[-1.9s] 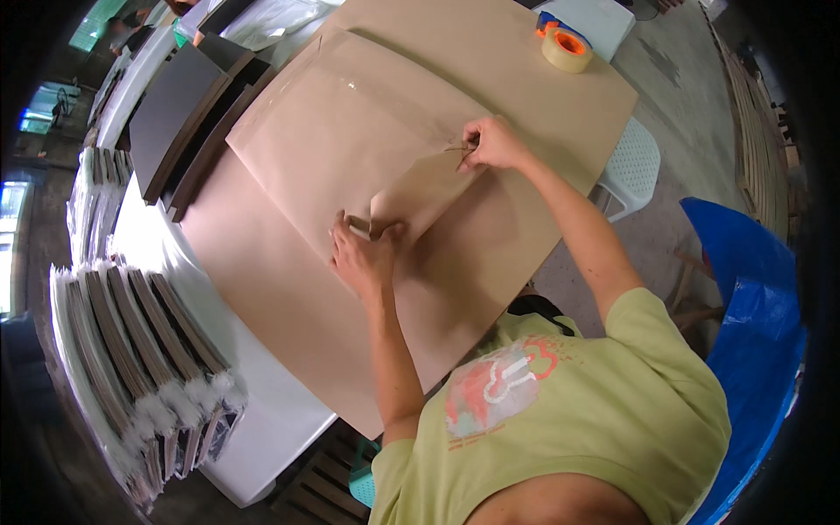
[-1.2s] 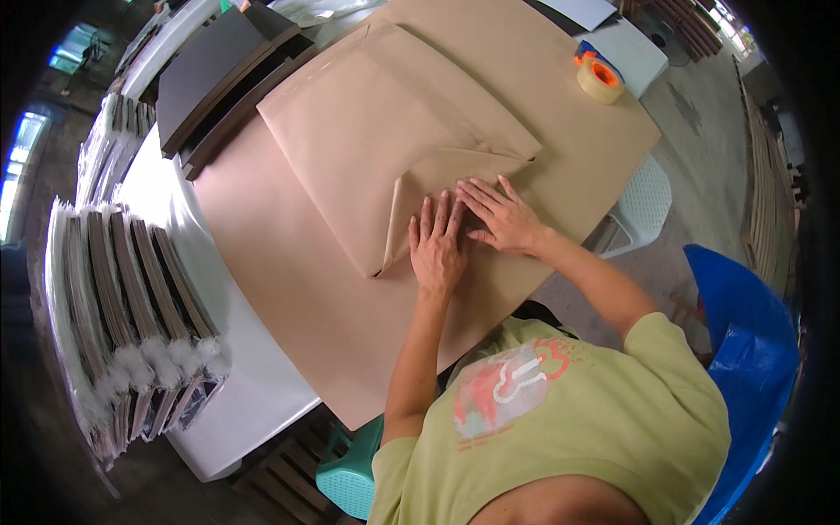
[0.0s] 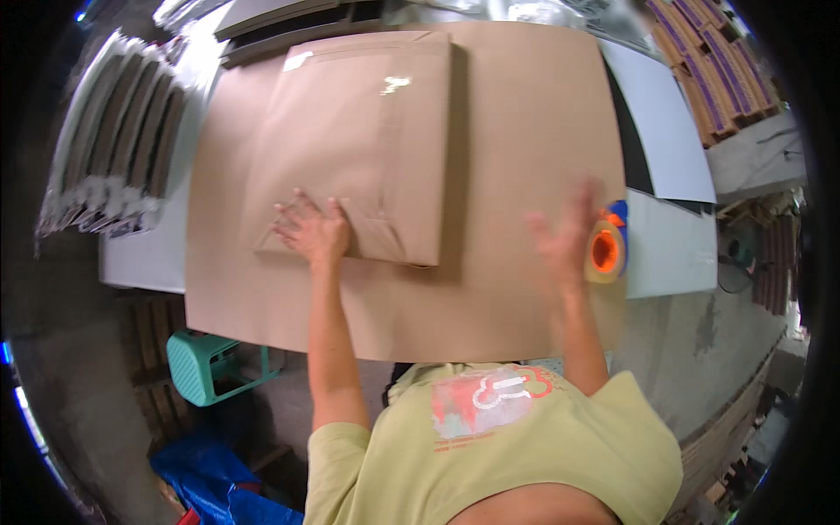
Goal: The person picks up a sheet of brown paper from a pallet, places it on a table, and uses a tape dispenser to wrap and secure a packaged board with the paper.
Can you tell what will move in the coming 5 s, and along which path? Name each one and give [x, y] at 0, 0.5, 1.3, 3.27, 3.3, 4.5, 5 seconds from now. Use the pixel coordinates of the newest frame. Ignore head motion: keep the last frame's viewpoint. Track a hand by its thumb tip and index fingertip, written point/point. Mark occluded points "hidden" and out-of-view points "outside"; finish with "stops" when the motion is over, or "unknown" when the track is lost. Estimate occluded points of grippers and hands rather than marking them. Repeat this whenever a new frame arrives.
brown paper-wrapped package: [357, 144] [361, 143] [341, 135] [355, 155] [357, 155] [365, 142] [350, 152]
blue and orange tape dispenser: [608, 247] [581, 183] [289, 211] [336, 197] [340, 197] [577, 178] [605, 212]
left hand: [332, 202]/[294, 192] [349, 190]/[312, 170] [277, 178]/[291, 175] [315, 213]/[301, 186] [316, 214]/[302, 186] [470, 220]/[464, 192] [445, 207]/[424, 171]
right hand: [531, 215]/[575, 176] [592, 199]/[595, 170] [313, 211]/[280, 193] [331, 194]/[315, 188] [334, 194]/[318, 187] [567, 144]/[559, 152] [621, 204]/[635, 190]

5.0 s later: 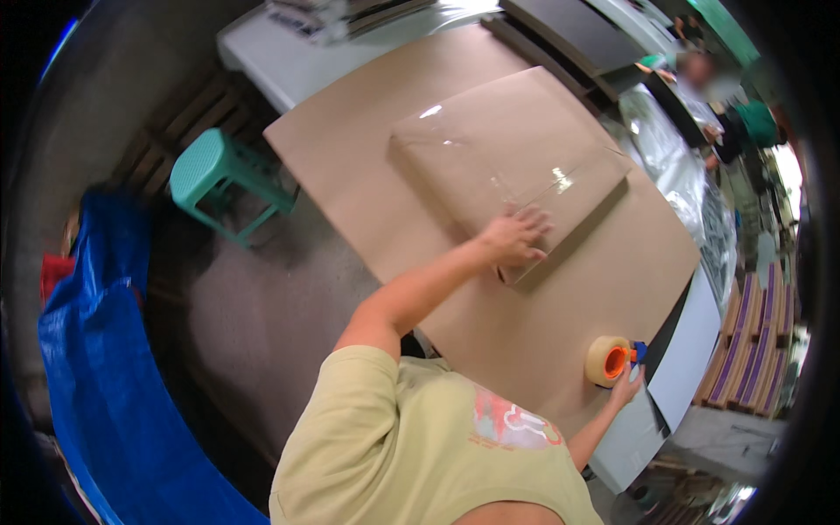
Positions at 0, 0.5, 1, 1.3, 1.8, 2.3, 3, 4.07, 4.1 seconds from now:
brown paper-wrapped package: [509, 164] [523, 164] [530, 140] [577, 27] [594, 21] [603, 65] [641, 151] [453, 494] [455, 491]
left hand: [543, 257]/[548, 224] [414, 121]/[414, 102] [402, 52]/[449, 70] outside outside outside [466, 91]/[467, 91] [475, 450]/[478, 424] [478, 445]/[481, 420]
right hand: [628, 363]/[642, 363] [569, 275]/[585, 271] [608, 297]/[600, 252] unknown

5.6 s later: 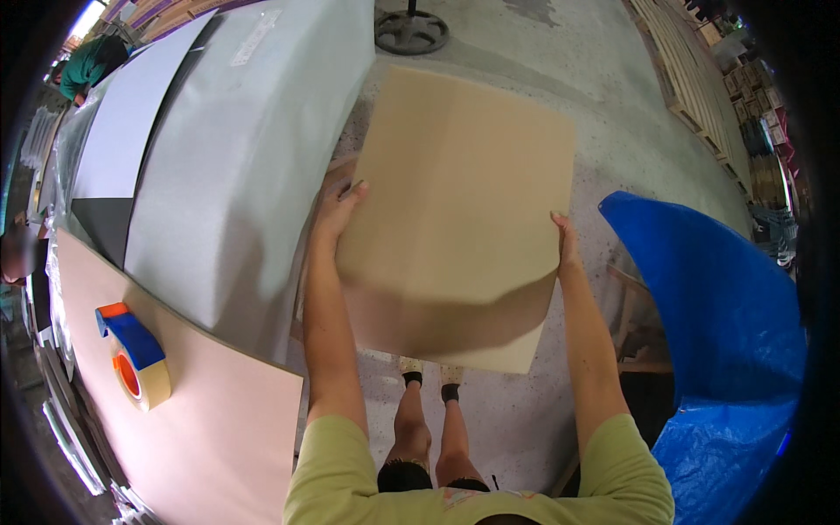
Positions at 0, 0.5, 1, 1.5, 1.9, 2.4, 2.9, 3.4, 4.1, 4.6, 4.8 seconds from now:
brown paper-wrapped package: [457, 220] [456, 238] stops
left hand: [367, 186]/[354, 182] [439, 446]/[432, 430] outside outside unknown
right hand: [555, 211]/[544, 212] [547, 336]/[561, 319] [218, 457]/[205, 441] outside outside outside unknown

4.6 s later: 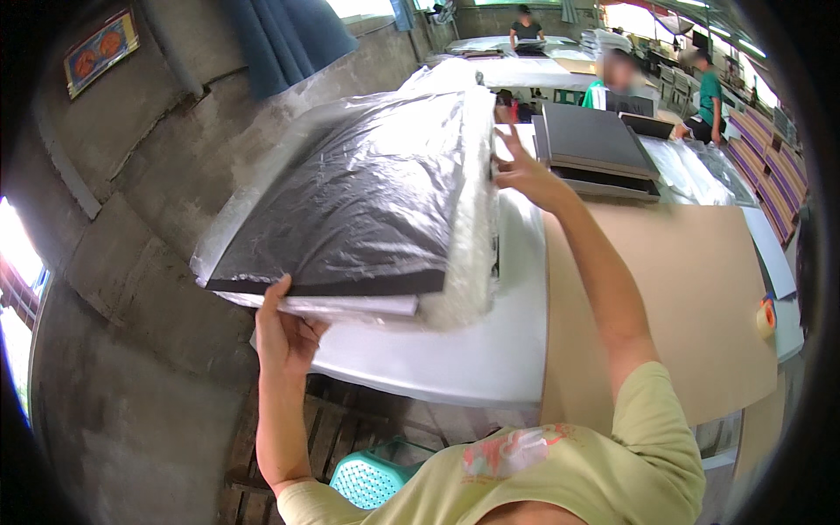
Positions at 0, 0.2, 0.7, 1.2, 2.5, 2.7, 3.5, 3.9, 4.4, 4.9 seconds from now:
plastic-wrapped black board bundle: [361, 203] [368, 238] [377, 249] [385, 241] [528, 208] [620, 183] [692, 246] [693, 257] [672, 257] [675, 225]
left hand: [286, 276]/[303, 273] [301, 323]/[322, 315] [185, 322]/[204, 314] [259, 256]/[253, 265] [459, 384]/[453, 375] [573, 331]/[552, 319] [625, 176]/[592, 172] [621, 188]/[593, 181] [618, 272]/[596, 263] [650, 314]/[645, 284]
right hand: [493, 183]/[509, 113] [493, 179]/[495, 185] [444, 221]/[465, 218] [439, 186]/[426, 205] [707, 334]/[709, 286] [755, 300]/[756, 273] unknown

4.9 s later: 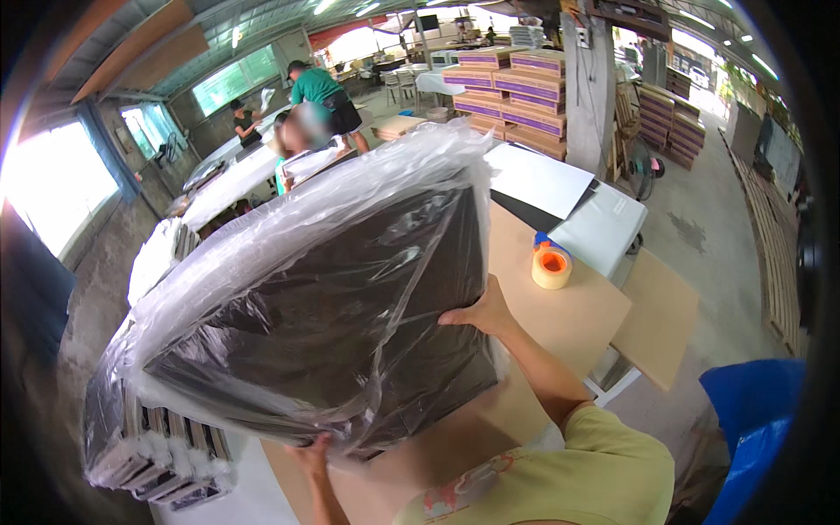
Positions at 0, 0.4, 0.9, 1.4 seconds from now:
plastic-wrapped black board bundle: [328, 302] [306, 248] [318, 288] [322, 290]
left hand: [322, 432]/[292, 416] [295, 407]/[263, 393] [332, 450]/[313, 424] [221, 415]/[216, 390]
right hand: [442, 321]/[446, 268] [434, 269]/[446, 215] [427, 309]/[438, 259] [470, 282]/[436, 277]

